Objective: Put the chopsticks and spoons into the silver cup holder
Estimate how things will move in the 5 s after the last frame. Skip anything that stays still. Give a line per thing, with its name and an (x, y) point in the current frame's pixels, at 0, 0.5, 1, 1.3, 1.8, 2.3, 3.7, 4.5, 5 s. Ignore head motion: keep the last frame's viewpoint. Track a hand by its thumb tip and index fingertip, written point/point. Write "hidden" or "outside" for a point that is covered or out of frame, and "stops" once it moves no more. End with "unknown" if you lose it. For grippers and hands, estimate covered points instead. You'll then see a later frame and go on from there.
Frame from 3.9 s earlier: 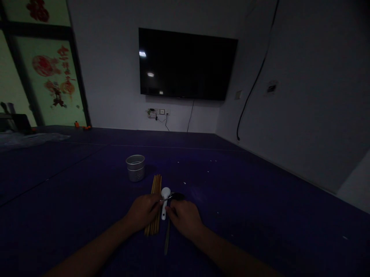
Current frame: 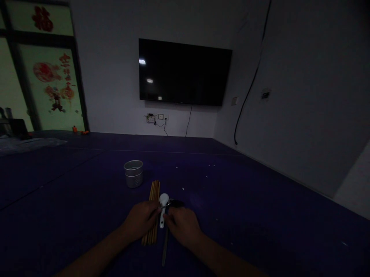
silver cup holder: (134, 174) (134, 174) (134, 174) (134, 174) (134, 174) (134, 174) (145, 177) (195, 176) (199, 181)
metal spoon: (164, 207) (164, 207) (162, 203) (160, 196) (165, 196) (175, 198) (179, 214) (180, 210) (180, 210)
left hand: (160, 210)/(159, 216) (160, 210)/(158, 216) (159, 207)/(159, 213) (155, 201)/(156, 206) (158, 206)/(164, 199) (164, 219)/(172, 206) (142, 191)/(146, 187) (156, 201)/(158, 197) (152, 199)/(146, 210)
right hand: (166, 216)/(169, 221) (166, 216)/(169, 222) (166, 216)/(169, 222) (166, 216)/(169, 222) (167, 206)/(164, 204) (175, 202)/(171, 210) (179, 209)/(181, 215) (187, 188)/(200, 175) (193, 189)/(203, 179)

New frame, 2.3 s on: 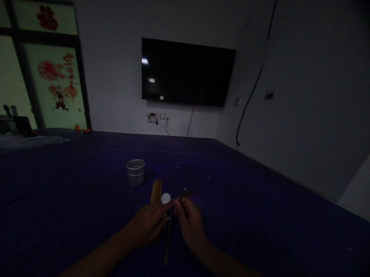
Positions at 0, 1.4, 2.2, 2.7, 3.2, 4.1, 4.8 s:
silver cup holder: (136, 173) (148, 176) (197, 177) (200, 181) stops
metal spoon: (179, 199) (181, 214) (185, 210) stops
left hand: (166, 218)/(174, 206) (145, 190)/(148, 187) (159, 200)/(160, 197) (154, 198)/(148, 209) (157, 196)/(150, 208) (155, 199)/(147, 209) (154, 199)/(147, 208)
right hand: (177, 202)/(173, 210) (181, 208)/(183, 215) (189, 188)/(202, 176) (195, 189)/(205, 180) (195, 190)/(204, 176) (178, 222)/(172, 224) (180, 220)/(173, 224)

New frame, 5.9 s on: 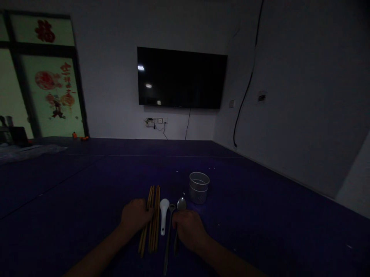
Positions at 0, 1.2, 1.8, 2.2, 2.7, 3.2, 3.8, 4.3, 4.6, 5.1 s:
pair of wooden chopsticks: (146, 220) (144, 221) (142, 221) (141, 220) (139, 222) (144, 208) (179, 219) (189, 208) (204, 205) (224, 172)
left hand: (151, 208)/(145, 214) (150, 208)/(145, 215) (148, 209)/(144, 212) (147, 209)/(143, 213) (146, 209)/(142, 213) (149, 199)/(146, 203) (168, 227)/(169, 230) (168, 223)/(163, 223) (166, 218)/(165, 210) (160, 203)/(160, 207)
right hand: (179, 226)/(172, 229) (179, 225)/(171, 228) (179, 225)/(170, 229) (179, 224)/(170, 229) (179, 225)/(170, 229) (177, 215)/(167, 212) (173, 217)/(164, 215) (190, 199)/(182, 208) (192, 202)/(183, 210) (216, 172)/(210, 176)

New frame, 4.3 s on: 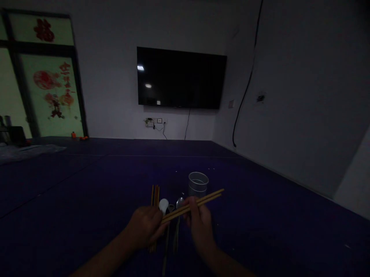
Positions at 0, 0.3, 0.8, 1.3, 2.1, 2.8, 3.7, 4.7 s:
pair of wooden chopsticks: (188, 208) (203, 205) (223, 172) (212, 174) stops
pair of wooden chopsticks: (153, 198) (153, 198) (153, 198) (153, 198) (153, 198) (153, 198) (153, 198) (150, 219)
left hand: (167, 223)/(162, 224) (165, 218)/(164, 210) (159, 203)/(159, 207) (159, 204)/(159, 211) (152, 205)/(153, 207) (153, 207)/(152, 209) (152, 211)/(154, 210) (152, 210)/(154, 212)
right hand: (188, 199)/(181, 208) (191, 202)/(181, 210) (215, 172)/(209, 176) (205, 175)/(201, 181) (209, 190)/(206, 183) (178, 226)/(172, 233) stops

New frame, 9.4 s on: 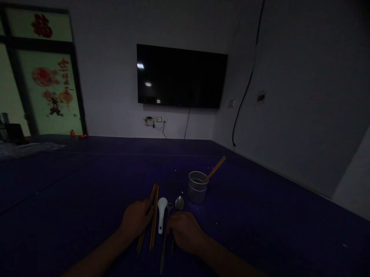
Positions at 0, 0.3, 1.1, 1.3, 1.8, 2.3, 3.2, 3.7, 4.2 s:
pair of wooden chopsticks: (147, 218) (146, 218) (146, 218) (147, 218) (146, 217) (143, 217) (147, 200) (179, 219) (231, 181)
left hand: (152, 208)/(149, 214) (152, 208)/(149, 214) (152, 208)/(149, 214) (151, 208)/(149, 213) (149, 207)/(147, 211) (147, 208)/(145, 211) (148, 199)/(147, 206) (168, 228)/(168, 229) (157, 202)/(157, 198)
right hand: (174, 232)/(166, 236) (174, 231)/(167, 236) (174, 231)/(167, 236) (174, 232)/(167, 236) (174, 231)/(167, 236) (174, 231)/(166, 236) (173, 217)/(164, 209) (173, 219)/(165, 220) (224, 177)/(215, 177)

